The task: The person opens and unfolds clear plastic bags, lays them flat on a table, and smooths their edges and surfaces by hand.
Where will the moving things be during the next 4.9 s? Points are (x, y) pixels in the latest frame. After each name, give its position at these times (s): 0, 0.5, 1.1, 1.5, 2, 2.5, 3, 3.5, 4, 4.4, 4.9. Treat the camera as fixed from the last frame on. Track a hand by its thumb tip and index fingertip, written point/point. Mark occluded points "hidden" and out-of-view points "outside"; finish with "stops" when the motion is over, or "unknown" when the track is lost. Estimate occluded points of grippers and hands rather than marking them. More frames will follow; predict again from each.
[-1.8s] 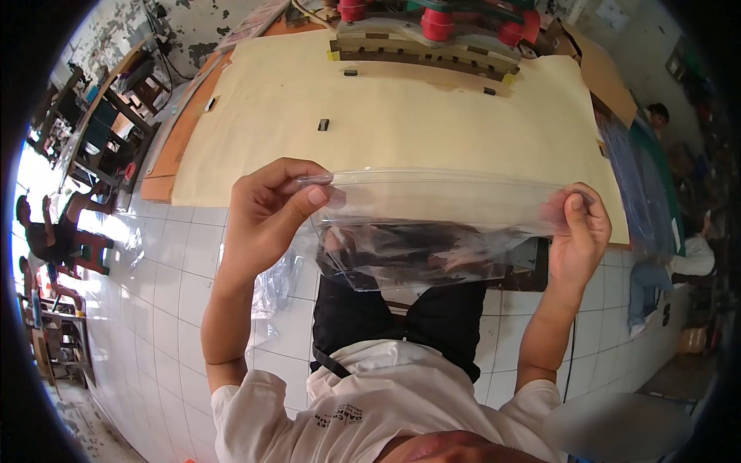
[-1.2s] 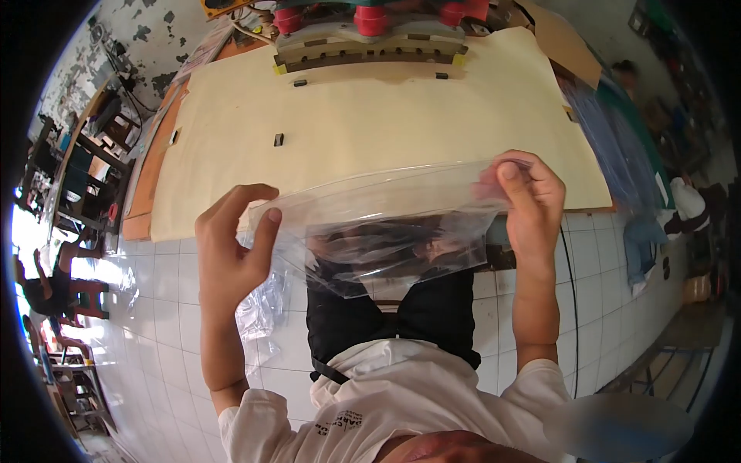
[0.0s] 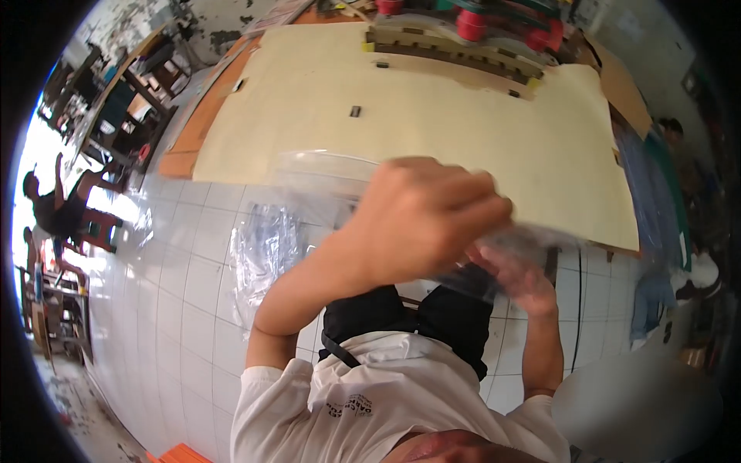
clear plastic bag: (411, 226) (459, 248) (450, 240) (484, 235) (487, 212) (475, 169) (475, 175) (474, 175) (479, 177) (486, 191) (486, 203)
left hand: (469, 220)/(485, 211) (549, 320)/(549, 307) (560, 259)/(562, 252) (589, 218)/(587, 212) (478, 120)/(496, 101) (424, 142)/(437, 101) (423, 145)/(437, 102) (427, 155)/(440, 104) (430, 150)/(443, 103) (430, 147)/(452, 110) (426, 152)/(451, 116)
right hand: (537, 278)/(479, 249) (437, 230)/(406, 183) (451, 198)/(457, 159) (430, 215)/(423, 162) (467, 195)/(450, 150) (442, 184)/(418, 134) (439, 190)/(418, 141) (434, 187)/(411, 142) (433, 183)/(417, 150) (435, 187)/(434, 156) (534, 216)/(523, 181)

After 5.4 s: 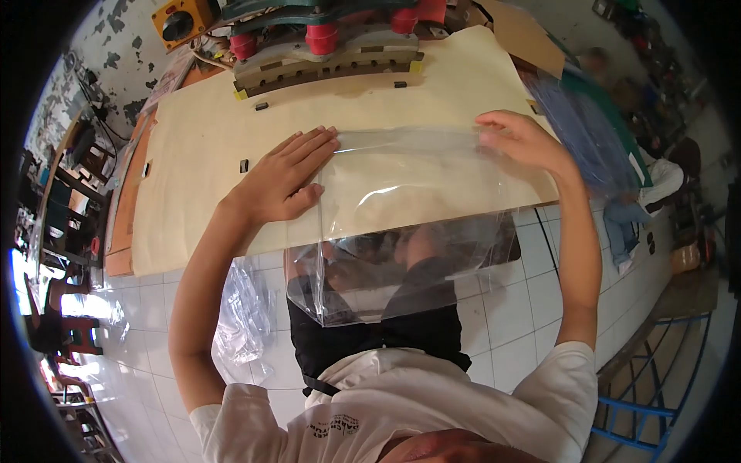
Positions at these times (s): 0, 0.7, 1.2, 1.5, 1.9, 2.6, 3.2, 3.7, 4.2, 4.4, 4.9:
clear plastic bag: (405, 220) (379, 213) (381, 214) (374, 211) (383, 207) (402, 203) (389, 233) (388, 223) (327, 241) (317, 237) (321, 255)
left hand: (315, 186)/(334, 141) (304, 179)/(291, 133) (265, 180)/(260, 182) (281, 169)/(278, 167) (312, 208)/(298, 192) (303, 237)/(280, 217) (290, 258)/(289, 222) (283, 228)/(276, 177) (319, 177)/(315, 174) (303, 176)/(300, 179) (351, 219)/(345, 211)
right hand: (483, 133)/(480, 124) (489, 160)/(491, 158) (500, 147)/(496, 150) (486, 136)/(481, 139) (534, 145)/(529, 146) (549, 159)/(544, 154) (551, 153)/(548, 144) (523, 146)/(522, 143) (429, 162)/(433, 135) (425, 206)/(432, 172) (432, 249)/(397, 252)

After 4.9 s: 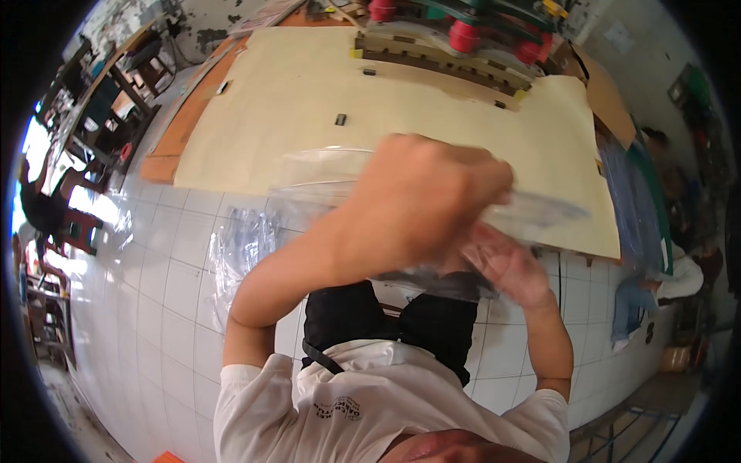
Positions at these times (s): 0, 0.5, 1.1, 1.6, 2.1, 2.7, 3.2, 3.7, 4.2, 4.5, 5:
clear plastic bag: (423, 226) (461, 261) (459, 283) (462, 283) (467, 288) (469, 280) (472, 272) (488, 290) (488, 289) (484, 289) (478, 297)
left hand: (484, 202)/(486, 193) (540, 318)/(539, 308) (521, 381)/(515, 371) (513, 388)/(510, 378) (513, 392)/(507, 383) (512, 402)/(511, 391) (531, 377)/(549, 361) (467, 286)/(468, 220) (467, 262)/(478, 219) (460, 258)/(473, 230) (460, 264)/(476, 240)
right hand: (511, 255)/(478, 249) (430, 244)/(390, 199) (404, 276)/(409, 214) (397, 266)/(410, 223) (404, 257)/(418, 221) (433, 229)/(441, 215) (452, 220)/(458, 207) (442, 245)/(453, 228) (435, 245)/(445, 230) (427, 262)/(442, 240) (442, 279)/(437, 250)

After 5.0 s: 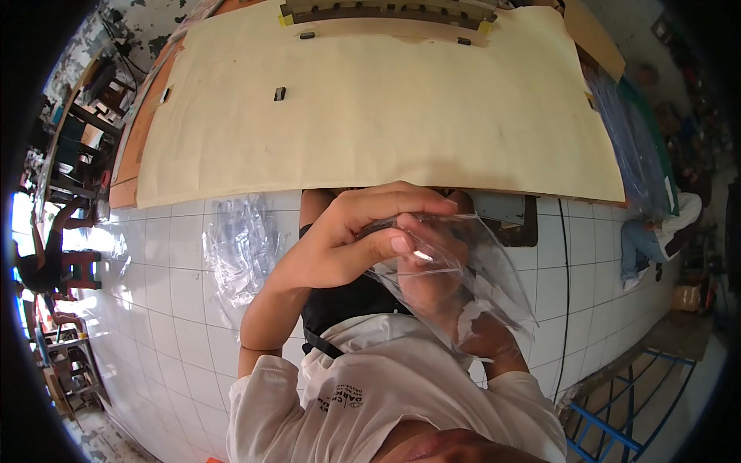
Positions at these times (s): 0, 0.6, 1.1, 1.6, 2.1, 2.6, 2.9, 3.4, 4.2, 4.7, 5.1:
clear plastic bag: (455, 278) (458, 268) (462, 267) (463, 266) (459, 266) (450, 268) (443, 264) (382, 247) (373, 262) (387, 259) (388, 254)
left hand: (414, 251)/(443, 209) (396, 231)/(442, 199) (406, 239)/(435, 189) (412, 242)/(427, 181) (401, 230)/(422, 187) (417, 263)/(422, 190) (426, 267)/(421, 197) (355, 217)/(358, 181) (340, 213)/(331, 191) (238, 214)/(232, 190) (232, 208)/(224, 180)
right hand: (412, 257)/(404, 222) (429, 260)/(401, 215) (429, 272)/(386, 211) (417, 266)/(374, 207) (424, 259)/(413, 199) (409, 259)/(384, 223) (390, 256)/(367, 227) (508, 284)/(504, 289) (408, 227)/(412, 202) (533, 231)/(504, 197) (507, 191)/(498, 182)

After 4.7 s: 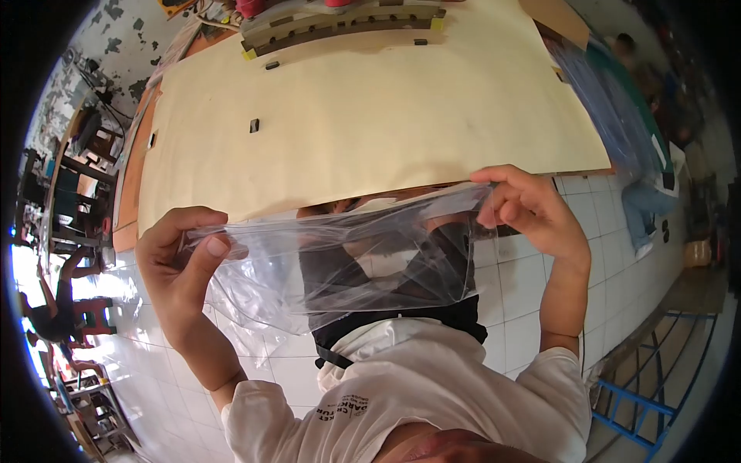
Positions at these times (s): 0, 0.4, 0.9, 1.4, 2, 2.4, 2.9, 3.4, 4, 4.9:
clear plastic bag: (359, 260) (362, 256) (397, 205) (359, 196) (394, 172) (391, 170) (393, 167) (417, 151) outside (421, 148)
left hand: (223, 238)/(217, 219) (218, 234)/(210, 211) (231, 157)/(240, 157) (198, 141)/(215, 149) (248, 118)/(258, 134) (252, 130)/(262, 144) (256, 134)/(262, 149) (261, 168)/(265, 177) (219, 132)/(202, 123) (417, 304)/(426, 278)
right hand: (502, 212)/(474, 185) (473, 178)/(464, 171) (526, 91)/(507, 90) (480, 179)/(473, 171) (494, 92)/(506, 99) (512, 126)/(527, 137) (483, 93)/(481, 92) (489, 84)/(491, 94) (612, 5)/outside (503, 116)/(504, 127)

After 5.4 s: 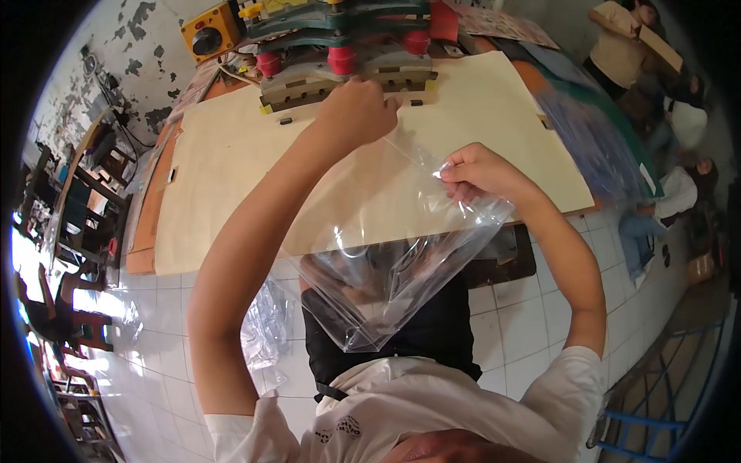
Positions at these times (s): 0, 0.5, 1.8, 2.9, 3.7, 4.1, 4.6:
clear plastic bag: (388, 237) (379, 239) (407, 223) (398, 199) (400, 205) (400, 225) (403, 212)
left hand: (396, 103)/(373, 105) (381, 122)/(373, 136) (350, 130)/(343, 118) (345, 158)/(326, 148) (300, 189)/(293, 203) (308, 148)/(299, 154) (363, 168)/(353, 134)
right hand: (443, 173)/(445, 182) (456, 185)/(461, 196) (451, 144)/(463, 137) (462, 150)/(482, 128) (383, 157)/(368, 127) (399, 159)/(408, 128) (413, 148)/(415, 122)

